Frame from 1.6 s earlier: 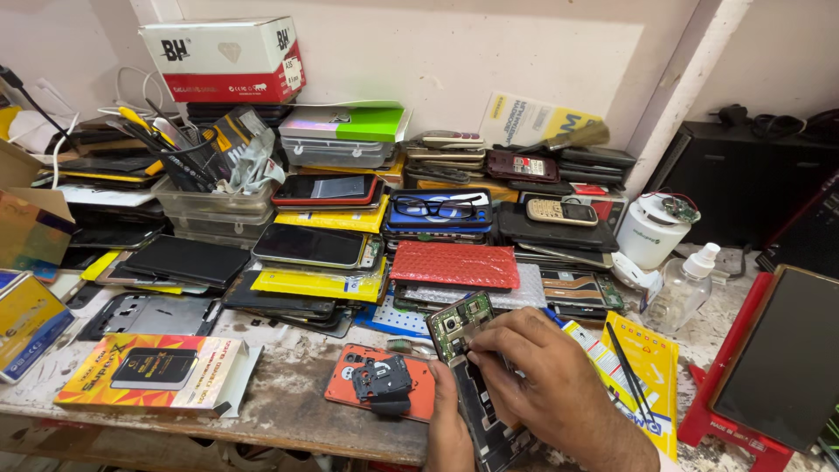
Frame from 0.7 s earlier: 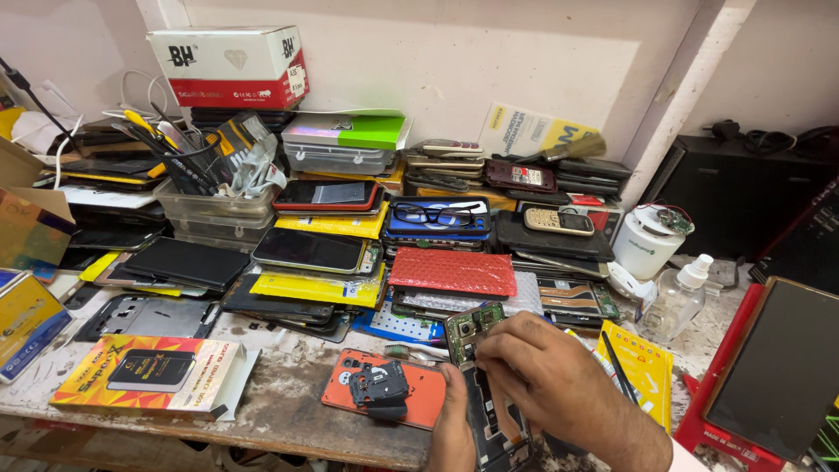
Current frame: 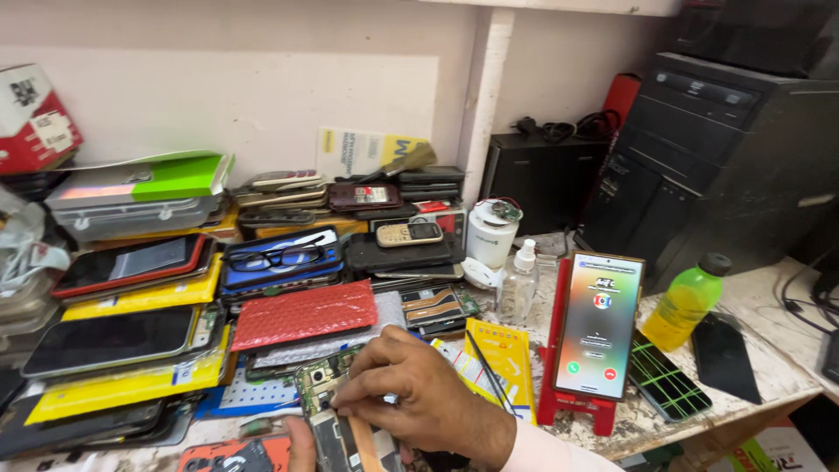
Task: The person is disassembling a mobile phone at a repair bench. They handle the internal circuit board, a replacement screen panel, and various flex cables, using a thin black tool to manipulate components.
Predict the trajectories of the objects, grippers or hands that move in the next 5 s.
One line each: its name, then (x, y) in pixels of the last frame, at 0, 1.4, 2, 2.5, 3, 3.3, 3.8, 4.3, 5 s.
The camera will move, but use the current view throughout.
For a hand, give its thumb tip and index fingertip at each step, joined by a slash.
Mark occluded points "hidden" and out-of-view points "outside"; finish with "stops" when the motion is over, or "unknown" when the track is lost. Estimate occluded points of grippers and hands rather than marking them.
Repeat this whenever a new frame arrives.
opened phone frame with green circuit board: (341, 426) (357, 445) (363, 443) (362, 444) (358, 447) (351, 445) (349, 442) (338, 443) (326, 438)
left hand: (291, 398)/(374, 380) (296, 412)/(383, 395) (305, 413)/(387, 393) (312, 413)/(369, 389) (308, 417)/(367, 391) (299, 419)/(371, 400) (288, 420)/(369, 394) (273, 435)/(358, 401) (255, 444)/(328, 397)
right hand: (350, 415)/(337, 404) (366, 412)/(347, 396) (366, 413)/(357, 398) (360, 415)/(361, 401) (362, 421)/(363, 409) (368, 432)/(361, 418) (398, 459)/(402, 415) outside/(362, 471) outside/(375, 457)

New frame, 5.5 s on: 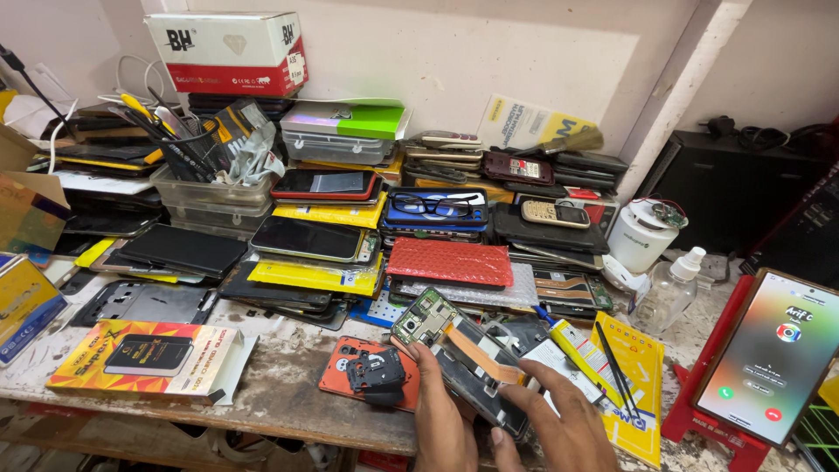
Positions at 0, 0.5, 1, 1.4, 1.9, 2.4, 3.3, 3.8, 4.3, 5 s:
opened phone frame with green circuit board: (463, 359) (468, 355) (477, 340) (478, 334) (462, 344) (462, 352) (465, 354) (460, 357) (455, 364) (458, 372)
copper-backed screen panel: (459, 400) (462, 399) (448, 371) (458, 372) (456, 389) (451, 397) (450, 399) (444, 402) (438, 405) (423, 394)
left hand: (409, 346)/(454, 335) (400, 354)/(411, 331) (408, 341)/(438, 330) (464, 353)/(472, 330) (487, 387)/(478, 351) (491, 392)/(486, 364) (473, 396)/(474, 366) (484, 401)/(487, 372) (449, 398)/(463, 368) (413, 393)/(458, 354)
right hand: (499, 429)/(506, 385) (511, 422)/(528, 392) (517, 403)/(530, 373) (518, 396)/(520, 367) (518, 418)/(516, 389) (521, 427)/(515, 392) (510, 429)/(520, 399) (513, 439)/(514, 404) (509, 446)/(509, 406) (504, 442)/(500, 424)

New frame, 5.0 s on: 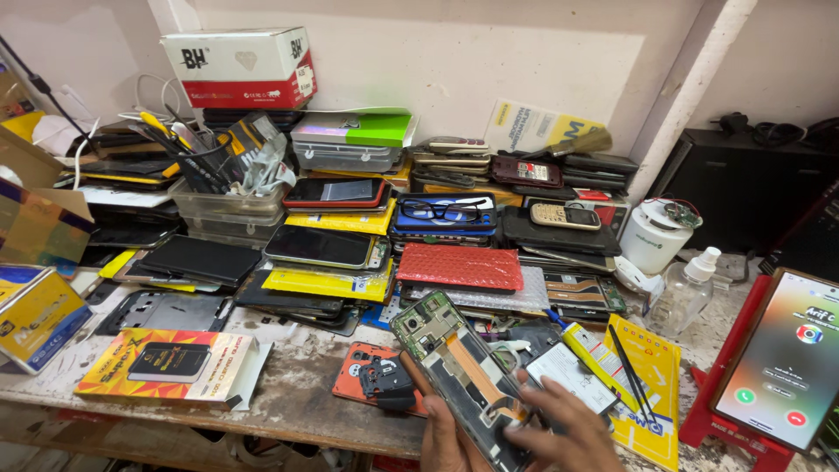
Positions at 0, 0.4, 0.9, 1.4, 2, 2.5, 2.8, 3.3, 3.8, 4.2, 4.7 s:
opened phone frame with green circuit board: (464, 375) (480, 380) (494, 379) (500, 379) (501, 377) (494, 375) (501, 373) (552, 341) (457, 258) (446, 262) (457, 258)
copper-backed screen panel: (430, 397) (450, 402) (459, 404) (464, 399) (463, 397) (456, 396) (460, 392) (467, 393) (462, 399) (467, 395) (442, 394)
left hand: (419, 396)/(465, 356) (451, 407)/(481, 371) (464, 403)/(494, 376) (466, 397)/(498, 380) (468, 394)/(498, 381) (458, 391)/(493, 373) (472, 399)/(490, 359) (453, 378)/(479, 364) (392, 374)/(477, 352) (396, 375)/(486, 357) (464, 369)/(542, 375)
right hand: (512, 444)/(507, 426) (518, 449)/(507, 426) (520, 444)/(518, 423) (524, 438)/(520, 414) (533, 433)/(519, 416) (524, 440)/(523, 411) (507, 439)/(526, 366) (569, 400)/(572, 353) (475, 292)/(469, 255) (477, 289)/(470, 262) (561, 371)/(562, 346)

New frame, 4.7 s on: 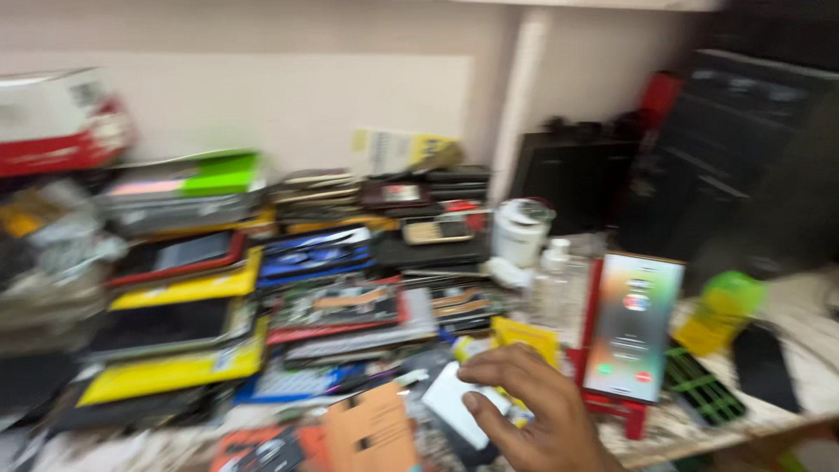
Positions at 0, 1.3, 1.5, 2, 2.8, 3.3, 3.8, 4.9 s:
copper-backed screen panel: (374, 438) (385, 416) (426, 418) (434, 423) (436, 422) (434, 426) (426, 431) (420, 449)
clear protective film with blue tab: hidden hidden hidden hidden (436, 391) (424, 405) (416, 436) (424, 408)
left hand: (393, 406)/(473, 392) (413, 399)/(486, 386) (365, 402)/(451, 387) (378, 409)/(443, 384) (394, 406)/(437, 386) (388, 407)/(431, 387) (379, 411)/(429, 384) (367, 402)/(445, 404)
right hand: (479, 397)/(477, 371) (646, 413)/(674, 379) (585, 422)/(594, 398) (457, 376)/(456, 353) (448, 381)/(452, 373) (436, 410)/(446, 401) (436, 470)/(444, 460) (452, 431)/(441, 411)

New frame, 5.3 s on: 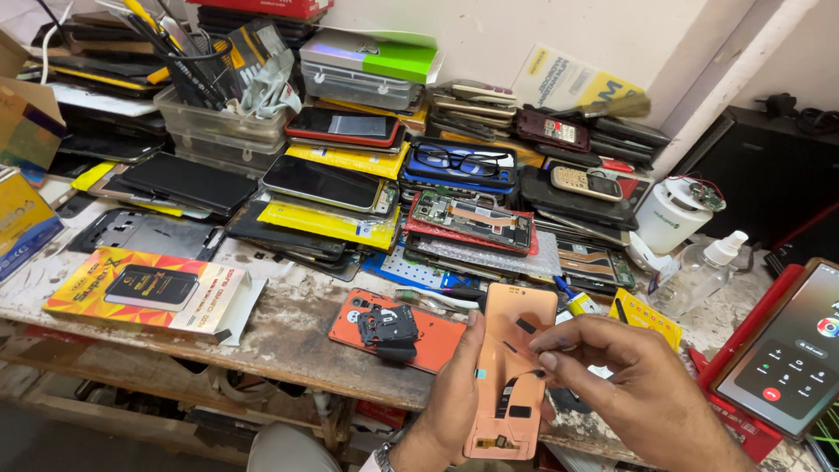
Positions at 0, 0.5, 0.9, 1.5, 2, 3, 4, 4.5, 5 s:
copper-backed screen panel: (510, 372) (505, 369) (509, 369) (507, 369) (504, 369) (503, 355) (510, 369) stops
clear protective film with blue tab: (526, 338) (516, 322) (525, 335) (527, 386) (537, 384) (541, 347) (540, 337) (538, 339) hidden
left hand: (468, 315)/(542, 343) (460, 309)/(539, 320) (471, 311)/(543, 329) (466, 312)/(529, 321) (464, 309)/(541, 327) (450, 303)/(505, 307) (468, 311)/(544, 332) stops
right hand: (551, 364)/(542, 347) (540, 352)/(536, 320) (534, 350)/(533, 330) (535, 397)/(523, 382) (548, 392)/(539, 382) (560, 381)/(556, 364) (562, 354)/(545, 343) (560, 357)/(544, 347) (573, 363)/(578, 344)

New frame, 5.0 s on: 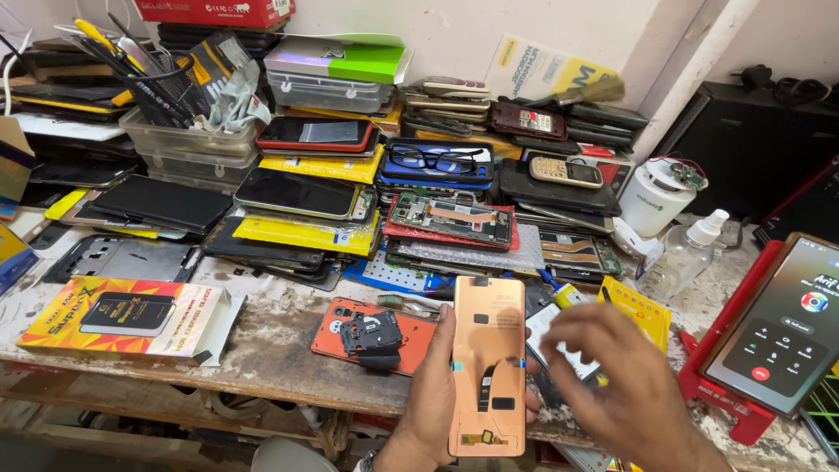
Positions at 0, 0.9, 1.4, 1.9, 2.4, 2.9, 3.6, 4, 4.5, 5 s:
left hand: (440, 311)/(518, 329) (443, 311)/(512, 324) (448, 315)/(506, 329) (446, 316)/(498, 322) (449, 314)/(512, 327) (448, 317)/(500, 325) (450, 313)/(508, 327) (445, 316)/(508, 326) (453, 317)/(517, 334) (451, 317)/(517, 337)
right hand: (546, 356)/(549, 336) (531, 392)/(519, 362) (530, 394)/(517, 365) (532, 392)/(518, 361) (528, 392)/(523, 367) (531, 392)/(521, 366) (535, 389)/(524, 368) (532, 395)/(519, 366) (537, 394)/(531, 371) (536, 393)/(522, 363)

